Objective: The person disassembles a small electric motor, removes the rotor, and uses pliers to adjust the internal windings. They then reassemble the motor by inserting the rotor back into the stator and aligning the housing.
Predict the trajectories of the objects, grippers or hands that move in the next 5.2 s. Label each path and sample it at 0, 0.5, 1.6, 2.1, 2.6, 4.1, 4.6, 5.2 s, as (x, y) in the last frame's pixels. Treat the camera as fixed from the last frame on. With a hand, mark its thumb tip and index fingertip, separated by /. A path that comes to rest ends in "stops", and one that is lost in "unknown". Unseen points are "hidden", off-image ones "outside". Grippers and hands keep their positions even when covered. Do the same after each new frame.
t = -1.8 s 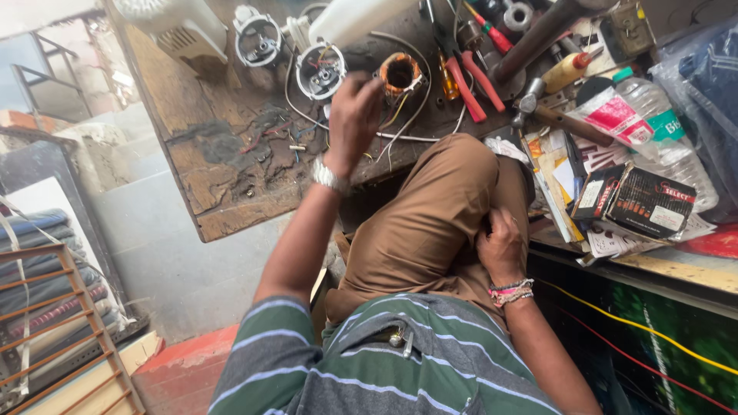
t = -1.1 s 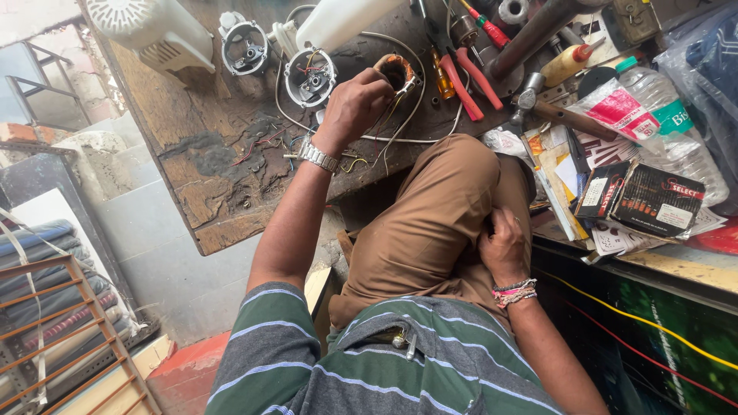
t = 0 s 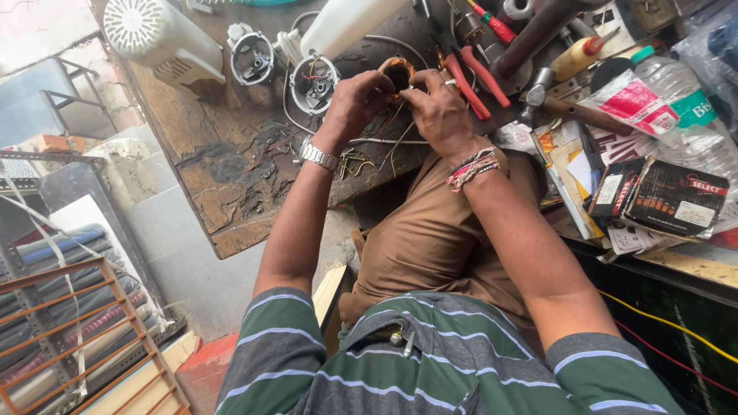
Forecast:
copper-wound stator: (397, 76) (399, 77) (401, 84) (404, 89) (403, 92) (403, 92) (394, 103) (399, 117)
left hand: (388, 99)/(388, 87) (400, 97)/(397, 80) (379, 143)/(379, 140) (347, 154)/(347, 157) (333, 161)/(332, 165) (291, 96)/(286, 102) (331, 170)/(295, 155) (351, 183)/(317, 164)
right hand: (414, 104)/(404, 94) (411, 106)/(408, 102) (437, 92)/(434, 83) (437, 89)/(435, 82) (437, 92)/(435, 85) (430, 95)/(428, 84) (381, 133)/(388, 66) (394, 140)/(379, 97)

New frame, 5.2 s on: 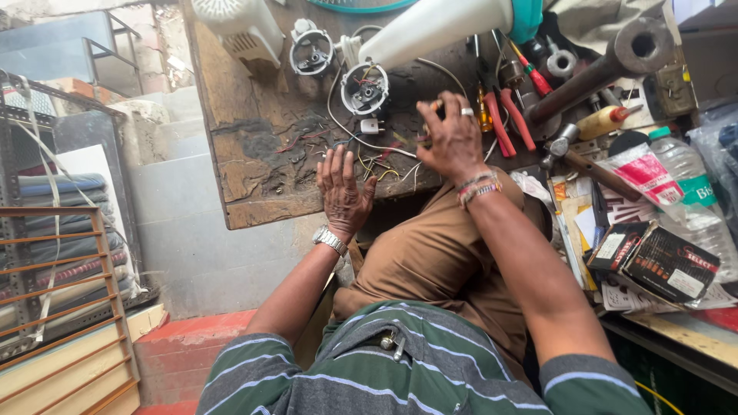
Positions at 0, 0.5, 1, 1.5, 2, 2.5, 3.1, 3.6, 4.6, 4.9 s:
copper-wound stator: (431, 127) (426, 147) stops
motor end cover with gearbox: (364, 89) (364, 89) (364, 89) (366, 91) (336, 149) (301, 188) (288, 185) stops
round metal motor housing: (311, 52) (311, 52) (307, 56) (305, 55) (305, 55) (305, 55) (307, 62) (308, 65) (354, 89) (359, 88)
white fan stand with teal base: (444, 23) (444, 23) (444, 23) (444, 23) (444, 23) (444, 23) (444, 23) (444, 23) (480, 25) (487, 23)
left hand: (374, 176)/(348, 150) (344, 127)/(313, 105) (314, 61)/(284, 58) (388, 108)/(333, 53) (350, 178)/(312, 105) (312, 201)/(307, 151) (300, 58)/(285, 68) (301, 76)/(308, 80) (360, 108)/(351, 109) (363, 110)/(355, 111)
right hand: (423, 146)/(420, 102) (427, 176)/(412, 135) (405, 153)/(422, 120) (402, 152)/(423, 116) (410, 142)/(427, 113) (409, 148)/(425, 118) (415, 145)/(425, 119) (426, 125)/(435, 102) (455, 37)/(450, 39) (467, 39)/(458, 35)

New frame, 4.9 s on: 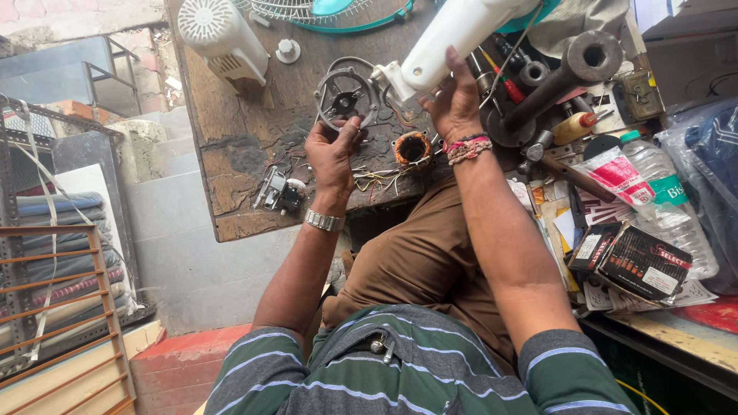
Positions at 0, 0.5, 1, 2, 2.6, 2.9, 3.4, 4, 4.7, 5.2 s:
copper-wound stator: (412, 149) (412, 149) (412, 149) (417, 151) (419, 165) (427, 155) (328, 124) (338, 127) stops
round metal motor housing: (346, 99) (344, 101) (348, 114) (358, 115) (358, 116) (357, 117) (341, 133) stops
white fan stand with teal base: (455, 35) (438, 41) (431, 54) (440, 52) stops
left hand: (351, 120)/(343, 121) (351, 121)/(345, 122) (337, 127)/(329, 116) (333, 120)/(345, 110) (337, 125)/(349, 117) (333, 126)/(348, 118) (312, 123)/(347, 119) (343, 133)/(351, 117) (348, 137)/(336, 103) (340, 129)/(337, 103)
right hand: (446, 51)/(440, 47) (431, 38)/(454, 32) (429, 51)/(457, 34) (402, 167)/(440, 132) (413, 176)/(443, 134) (441, 175)/(462, 114) (370, 134)/(333, 72) (381, 140)/(337, 93) (387, 137)/(344, 88) (388, 131)/(333, 84)

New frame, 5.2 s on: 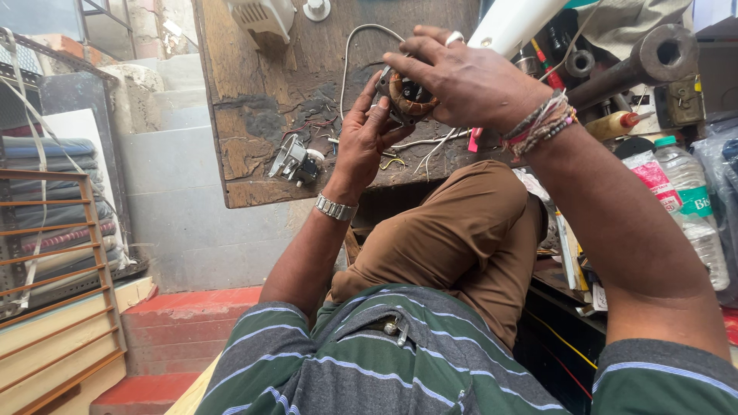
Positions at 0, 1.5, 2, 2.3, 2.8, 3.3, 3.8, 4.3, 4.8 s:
copper-wound stator: (412, 92) (414, 93) (416, 111) (420, 114) (408, 104) (408, 100) (411, 90) (408, 99) (409, 102)
round metal motor housing: (389, 101) (397, 107) (403, 126) (404, 127) (393, 120) (393, 117) (396, 110) (394, 117) (395, 118)
motor rotor with shaft: (527, 66) (527, 66) (527, 66) (527, 66) (527, 66) (527, 66) (519, 78) (562, 139) (606, 160)
grey power cord with white plug: (362, 27) (362, 27) (362, 27) (362, 27) (362, 27) (362, 27) (362, 27) (385, 25) (376, 30)
left hand: (381, 100)/(380, 72) (384, 94)/(395, 74) (385, 118)/(393, 104) (388, 118)/(397, 106) (376, 102)/(388, 100) (377, 99)/(386, 92) (377, 89)/(382, 80) (375, 96)/(387, 98) (377, 104)/(387, 103)
right hand: (435, 109)/(387, 49) (426, 117)/(387, 49) (452, 133)/(482, 105) (455, 142)/(460, 127) (489, 139)/(499, 128) (532, 111)/(541, 104) (516, 105)/(522, 109) (573, 151)/(569, 155) (636, 163)/(622, 172)

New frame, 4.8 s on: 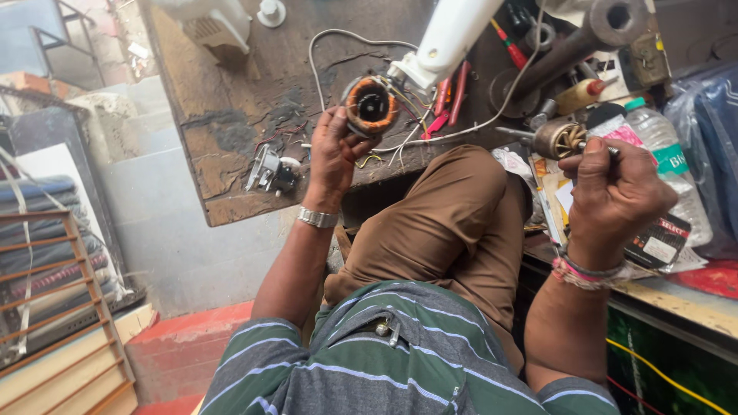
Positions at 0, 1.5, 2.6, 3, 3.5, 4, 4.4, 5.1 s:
copper-wound stator: (370, 104) (387, 113) (382, 119) (381, 119) (378, 116) (382, 103) (392, 97) (382, 82)
round metal motor housing: (359, 122) (370, 128) (367, 132) (367, 133) (368, 135) (369, 127) (380, 123) (370, 110)
motor rotor with shaft: (560, 139) (369, 118) (371, 125) (373, 124) (368, 120) (380, 107) (392, 101) (390, 80)
left hand: (338, 111)/(349, 108) (354, 119)/(365, 111) (354, 122)/(363, 113) (355, 123)/(364, 114) (353, 122)/(366, 115) (346, 106)/(361, 105) (355, 103)/(368, 103) (343, 86)/(360, 83)
right hand: (593, 138)/(583, 148) (391, 107)/(402, 97) (394, 126)/(396, 108) (393, 111)/(409, 112) (387, 117)/(385, 106) (336, 211)/(337, 181) (303, 197)/(304, 176) (556, 88)/(591, 72)

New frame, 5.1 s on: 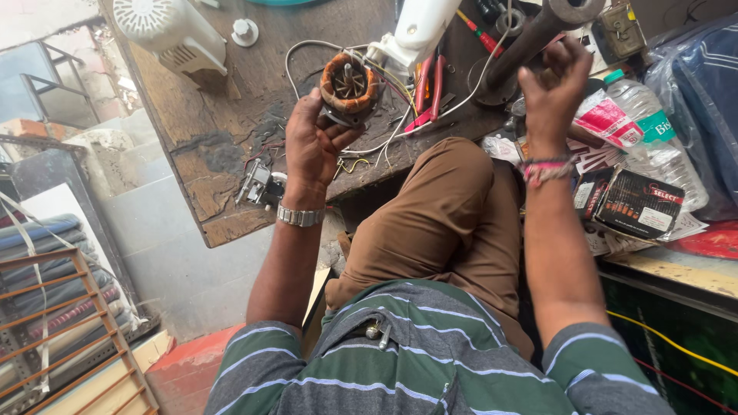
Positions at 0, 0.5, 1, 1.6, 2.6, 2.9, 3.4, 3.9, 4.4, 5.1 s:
copper-wound stator: (349, 84) (346, 76) (343, 68) (333, 74) (363, 88) (363, 90) (357, 87) (360, 84) (361, 87) (360, 90)
round metal motor housing: (341, 113) (341, 106) (339, 101) (329, 105) (356, 115) stops
motor rotor with shaft: (349, 81) (346, 74) (342, 64) (334, 70) (364, 87) (362, 88) (357, 85) (359, 81) (362, 84) (362, 89)
heavy flanged steel pipe: (526, 48) (551, 34) (625, 5) (482, 69) (463, 74) (457, 77) stops
red-handled pliers: (429, 83) (429, 83) (429, 83) (429, 83) (429, 83) (429, 83) (429, 83) (454, 40) outside (444, 104)
left hand: (311, 92)/(329, 88) (307, 86)/(326, 80) (304, 76)/(321, 72) (296, 80)/(312, 77) (330, 96)/(342, 95) stops
right hand: (524, 69)/(556, 49) (523, 24)/(544, 17) outside (502, 38)/(510, 43) (456, 86)/(456, 83) (440, 57)/(453, 51) (431, 42)/(438, 37) (465, 22)/(464, 10) (544, 37)/(544, 21) (449, 101)/(443, 94)

